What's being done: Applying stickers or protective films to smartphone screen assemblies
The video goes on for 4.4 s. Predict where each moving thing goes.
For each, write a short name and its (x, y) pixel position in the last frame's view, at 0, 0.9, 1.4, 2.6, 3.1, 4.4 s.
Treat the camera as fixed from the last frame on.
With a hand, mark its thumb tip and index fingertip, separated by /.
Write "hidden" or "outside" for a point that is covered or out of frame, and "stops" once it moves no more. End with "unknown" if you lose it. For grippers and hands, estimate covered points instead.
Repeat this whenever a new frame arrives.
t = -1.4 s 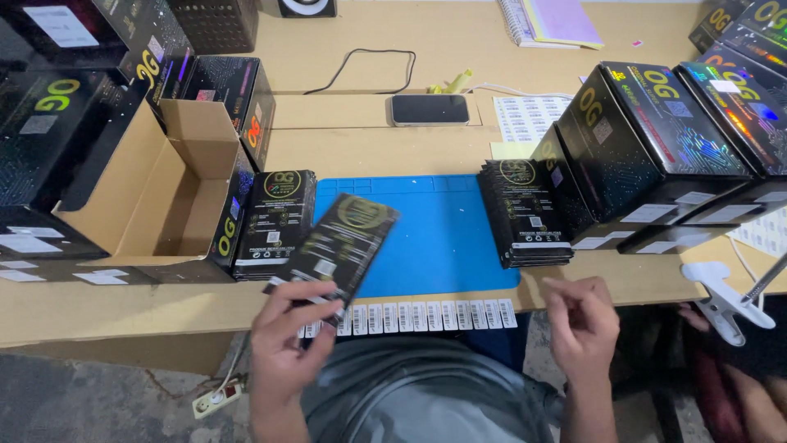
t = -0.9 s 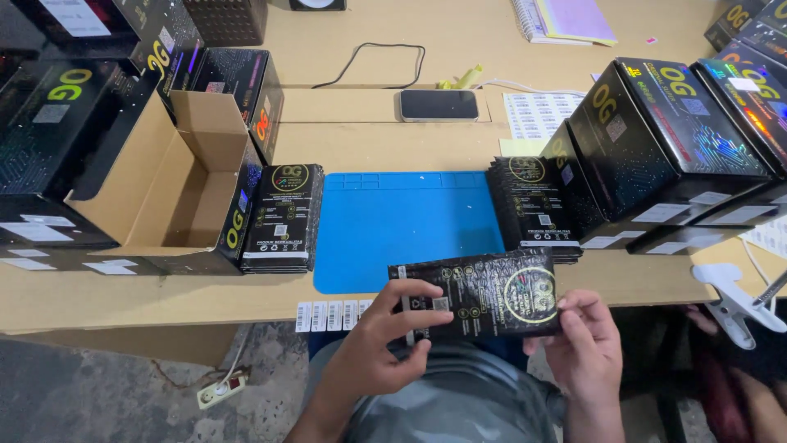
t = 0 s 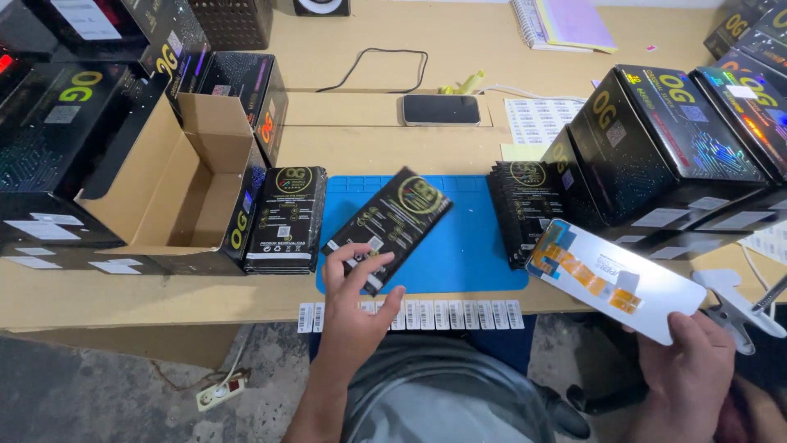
black OG screen packaging sleeve: (387, 229) (406, 240) stops
smartphone screen assembly with orange flex cable: (615, 281) (496, 321) (409, 242) (420, 248) (408, 235) (445, 269)
left hand: (399, 289)/(396, 262) (452, 354)/(477, 300) (407, 327)/(385, 238) (410, 343)/(397, 238) (404, 319)/(391, 222) (449, 345)/(426, 262)
right hand: (670, 312)/(662, 311) (569, 298)/(534, 262) (494, 405)/(466, 371) (484, 413)/(440, 363) outside/(441, 426) (471, 394)/(472, 367)

